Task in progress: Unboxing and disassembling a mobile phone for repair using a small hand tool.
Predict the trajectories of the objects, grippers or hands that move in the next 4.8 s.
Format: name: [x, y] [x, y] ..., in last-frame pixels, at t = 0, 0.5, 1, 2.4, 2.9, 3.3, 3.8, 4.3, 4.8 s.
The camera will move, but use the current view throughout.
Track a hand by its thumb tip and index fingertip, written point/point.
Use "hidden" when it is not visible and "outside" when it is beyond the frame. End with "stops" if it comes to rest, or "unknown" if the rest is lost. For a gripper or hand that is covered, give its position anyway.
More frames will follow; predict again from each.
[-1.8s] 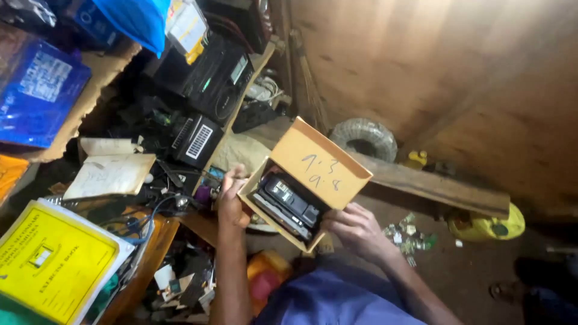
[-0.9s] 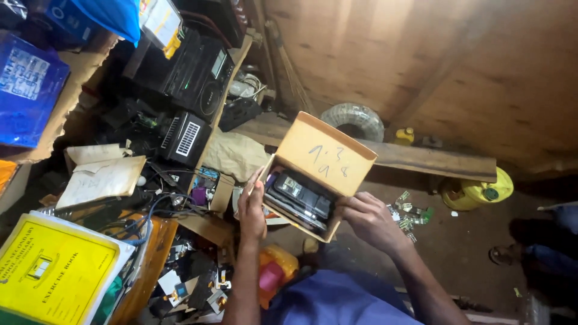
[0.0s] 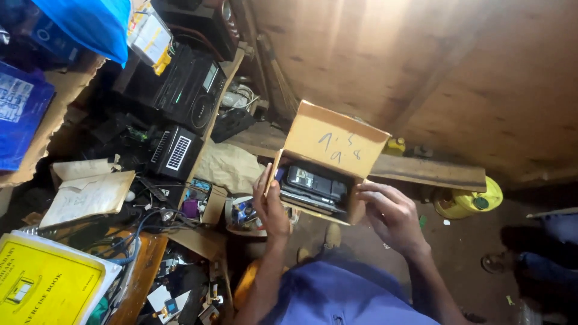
small cardboard box with handwritten numbers: [327, 168] [328, 160] [318, 162] [319, 168] [322, 166] [332, 169] [349, 184] [366, 195] [404, 172]
black keypad mobile phone: [316, 183] [315, 177] [307, 174] [357, 167] [313, 182] [318, 186] [334, 201] [351, 213] [387, 187]
left hand: [274, 182]/[268, 165] [277, 179]/[268, 163] [272, 182]/[262, 168] [268, 188]/[260, 172] [275, 185]/[265, 168] [280, 185]/[271, 168] [294, 194]/[290, 177] [312, 201]/[308, 184] [350, 178]/[341, 163]
right hand: [367, 201]/[355, 198] [342, 192]/[342, 186] [331, 184]/[333, 179] [377, 181]/[369, 174] [328, 206]/[328, 198] [330, 205]/[330, 198] [345, 220]/[344, 211] [361, 230]/[361, 225] [400, 206]/[398, 198]

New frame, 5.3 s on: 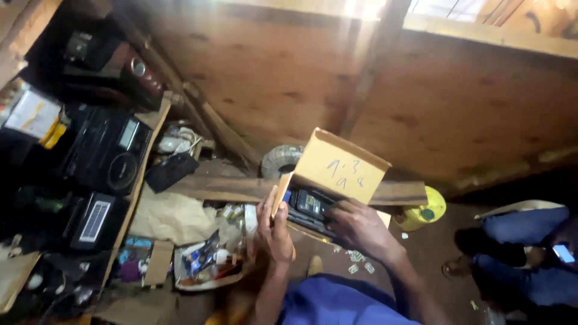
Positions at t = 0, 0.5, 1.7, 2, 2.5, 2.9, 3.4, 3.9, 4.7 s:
small cardboard box with handwritten numbers: [331, 188] [319, 169] [233, 153] [228, 155] [231, 156] [227, 162] [234, 165] [256, 167] [330, 167]
black keypad mobile phone: [315, 205] [304, 186] [232, 170] [233, 173] [225, 170] [221, 176] [226, 180] [237, 177] [317, 179]
left hand: [283, 204]/[274, 189] [270, 185]/[265, 172] [190, 164]/[192, 155] [188, 167]/[184, 156] [185, 164]/[186, 153] [180, 169]/[183, 157] [183, 172]/[187, 160] [204, 167]/[210, 156] [276, 157]/[279, 145]
right hand: [330, 229]/[328, 217] [316, 203]/[317, 199] [240, 188]/[243, 184] [244, 195]/[247, 190] [236, 190]/[236, 186] [231, 194]/[234, 190] [235, 199]/[239, 196] [248, 192]/[253, 189] [388, 177]/[394, 166]

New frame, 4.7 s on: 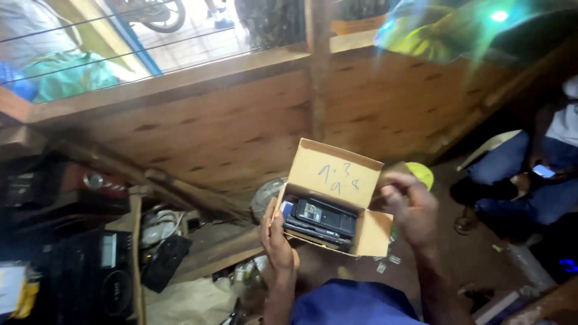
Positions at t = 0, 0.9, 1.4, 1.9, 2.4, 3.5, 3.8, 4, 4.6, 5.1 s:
small cardboard box with handwritten numbers: [331, 200] [346, 192] [358, 194] [358, 196] [357, 213] [383, 237] [385, 240] [389, 244] [384, 235] [415, 244]
black keypad mobile phone: [323, 217] [344, 211] [352, 212] [354, 213] [350, 217] [364, 240] [365, 243] [371, 248] [369, 240] [395, 247]
iridescent helmet visor: [470, 27] [472, 60] [457, 88] [445, 107] [426, 136] [335, 150] [338, 152] [340, 158] [341, 158] [378, 158]
left hand: [277, 214]/[273, 200] [300, 216]/[292, 205] [308, 212]/[299, 200] [307, 213]/[300, 201] [320, 213]/[313, 200] [328, 208]/[332, 196] [332, 208]/[336, 196] [342, 212]/[345, 200] [338, 204]/[342, 196] [370, 206]/[372, 196]
right hand: [388, 190]/[388, 177] [538, 66]/[537, 54] [543, 105]/[525, 83] [522, 123]/[503, 103] [492, 150]/[464, 147] [383, 179]/[378, 180] [381, 167]/[380, 178] [387, 168]/[368, 169] [400, 175]/[382, 168] [448, 185]/[440, 183]

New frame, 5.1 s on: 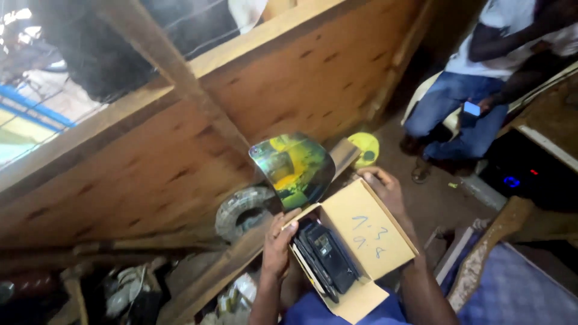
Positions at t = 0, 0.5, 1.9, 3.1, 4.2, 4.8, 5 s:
small cardboard box with handwritten numbers: [348, 247] [415, 182] [395, 169] [493, 118] [433, 155] [409, 222] [396, 247]
black keypad mobile phone: [330, 257] [395, 190] [384, 179] [484, 126] [425, 160] [401, 230] [389, 257]
iridescent helmet visor: [293, 169] [357, 114] [337, 111] [432, 60] [351, 87] [310, 147] [297, 183]
yellow helmet with black lining: hidden hidden hidden [557, 10] [467, 60] [362, 144] [332, 169]
left hand: [295, 224]/[298, 210] [363, 161]/[362, 151] [348, 155]/[346, 149] [446, 105]/[438, 99] [378, 142]/[367, 130] [344, 216]/[336, 187] [336, 248]/[326, 215]
right hand: [365, 175]/[359, 174] [442, 113]/[433, 120] [469, 112]/[462, 113] [536, 44]/[569, 28] [454, 97]/[472, 76] [348, 160]/[355, 134] [329, 171]/[330, 155]

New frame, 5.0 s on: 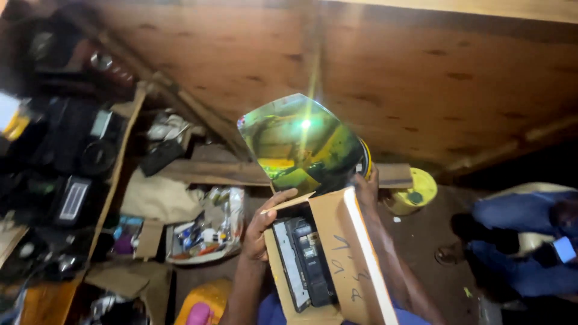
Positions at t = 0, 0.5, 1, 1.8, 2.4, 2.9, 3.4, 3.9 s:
small cardboard box with handwritten numbers: [323, 260] [289, 244] [216, 232] [131, 288] outside outside outside outside
black keypad mobile phone: [311, 261] [273, 254] [206, 243] [135, 296] outside outside outside outside
iridescent helmet visor: [300, 146] [214, 163] [203, 152] [121, 164] [58, 240] [54, 276] [55, 255] [92, 203]
yellow helmet with black lining: [343, 164] [259, 173] [205, 164] [126, 177] [62, 255] [60, 289] [60, 272] [99, 219]
left hand: [279, 215]/[301, 191] [233, 220]/[243, 197] [153, 245]/[164, 221] outside outside outside outside outside
right hand: [356, 172]/[370, 160] [298, 159]/[310, 139] [242, 153]/[250, 128] [166, 152]/[158, 139] [114, 214]/[102, 199] [104, 242]/[95, 222] [106, 226]/[101, 207] [155, 183]/[148, 174]

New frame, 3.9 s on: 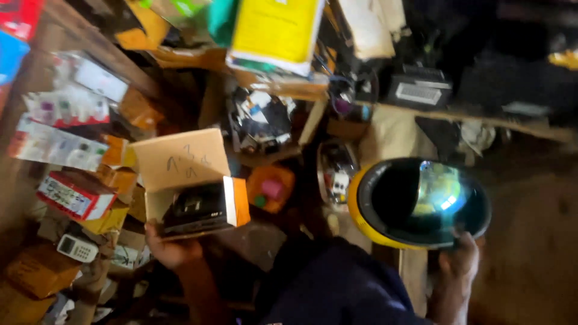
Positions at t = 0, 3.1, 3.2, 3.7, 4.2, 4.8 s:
small cardboard box with handwritten numbers: [188, 188] [298, 207] [303, 201] [363, 174] [337, 167] [347, 172]
black keypad mobile phone: [198, 202] [296, 214] [299, 208] [348, 181] [324, 176] [332, 179]
iridescent helmet visor: [439, 191] [358, 159] stops
yellow helmet with black lining: [418, 204] [353, 163] stops
left hand: [148, 228]/[156, 208] [258, 211]/[260, 199] [261, 204]/[266, 196] [307, 164]/[299, 151] [286, 149]/[290, 143] [298, 150]/[303, 138]
right hand: [450, 240]/[460, 225] [378, 186]/[383, 185] [379, 191]/[377, 185] [399, 175]/[399, 170] [389, 211]/[390, 206] [421, 263]/[422, 256]

